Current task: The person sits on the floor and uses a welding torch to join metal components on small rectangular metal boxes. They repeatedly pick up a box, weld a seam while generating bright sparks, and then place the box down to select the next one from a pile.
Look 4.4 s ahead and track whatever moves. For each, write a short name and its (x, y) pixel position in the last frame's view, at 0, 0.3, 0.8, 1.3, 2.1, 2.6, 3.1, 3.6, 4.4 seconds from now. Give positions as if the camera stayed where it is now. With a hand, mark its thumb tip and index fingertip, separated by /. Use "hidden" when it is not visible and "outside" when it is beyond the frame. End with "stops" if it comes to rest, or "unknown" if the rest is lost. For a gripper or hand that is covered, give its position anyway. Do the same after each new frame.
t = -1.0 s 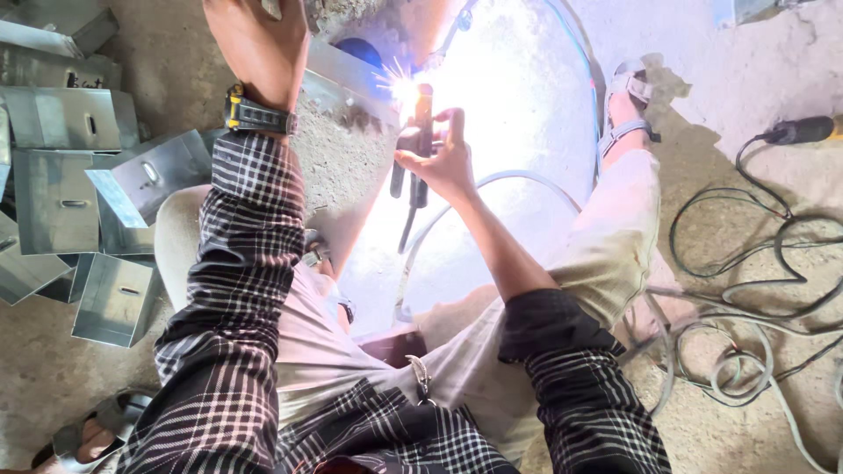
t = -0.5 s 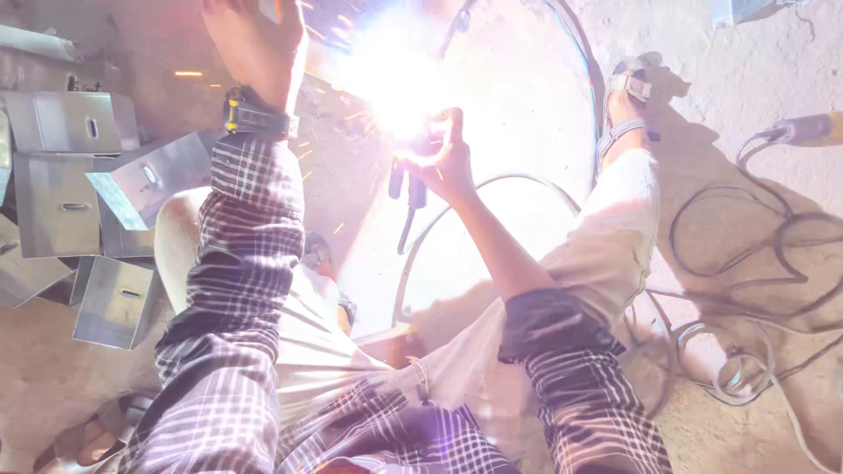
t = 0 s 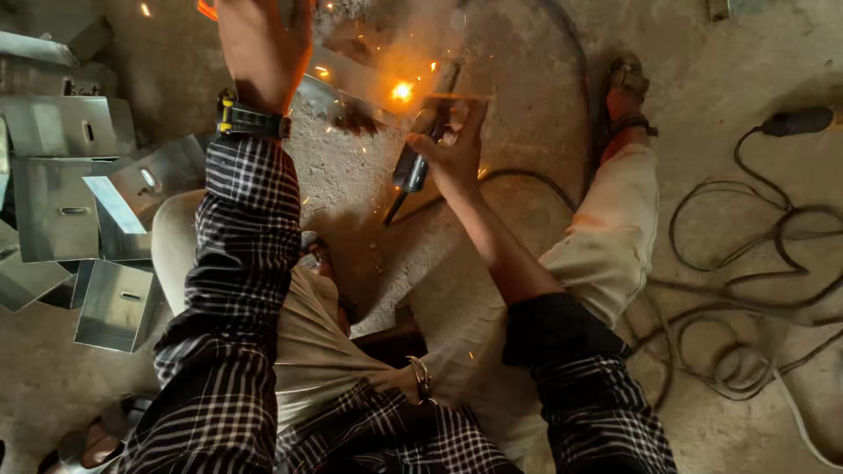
black welding electrode holder: (424, 132) (424, 140) (421, 138) (415, 139) (414, 135) (414, 141) (411, 154) (440, 145) (498, 127)
rectangular metal box: (349, 82) (349, 82) (343, 90) (336, 91) (337, 61) stops
orange-armed safety glasses: (217, 11) (257, 37) (295, 83) (333, 90) (294, 90) (231, 96) (226, 92) (224, 93) hidden
left hand: (312, 14)/outside (343, 80)/(337, 29) (351, 122)/(352, 115) (311, 61)/(323, 60) (304, 70)/(296, 75) (243, 76)/(223, 76) (236, 75)/(214, 74) (238, 77)/(222, 83) (334, 56)/(329, 58)
right hand: (415, 137)/(452, 102) (418, 139)/(441, 102) (418, 140)/(440, 108) (401, 142)/(434, 112) (399, 143)/(430, 111) (397, 143)/(429, 109) (405, 147)/(447, 104) (403, 135)/(433, 101) (508, 131)/(517, 89)

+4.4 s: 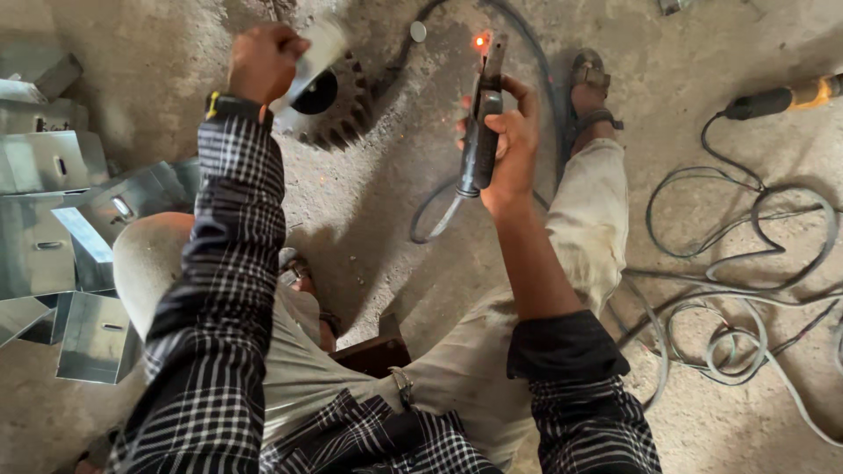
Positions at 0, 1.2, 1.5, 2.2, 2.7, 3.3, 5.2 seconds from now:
black welding electrode holder: (483, 116) (638, 98) (629, 132) (529, 118) (520, 109) (526, 117) (547, 80)
orange-armed safety glasses: hidden (303, 235) (389, 262) (265, 314) (223, 363) (195, 396) hidden
blue welding rod packet: hidden (173, 318) (173, 318) (173, 318) (206, 329) (189, 289) (275, 197)
left hand: (304, 49)/(299, 51) (355, 220)/(347, 210) (435, 281)/(425, 267) (302, 325)/(296, 320) (242, 344)/(225, 357) (196, 360)/(189, 354) unknown
right hand: (495, 120)/(499, 76) (687, 79)/(660, 70) (627, 98)/(605, 96) (535, 98)/(527, 99) (543, 92)/(539, 92) (538, 93)/(537, 87) (517, 95)/(545, 93)

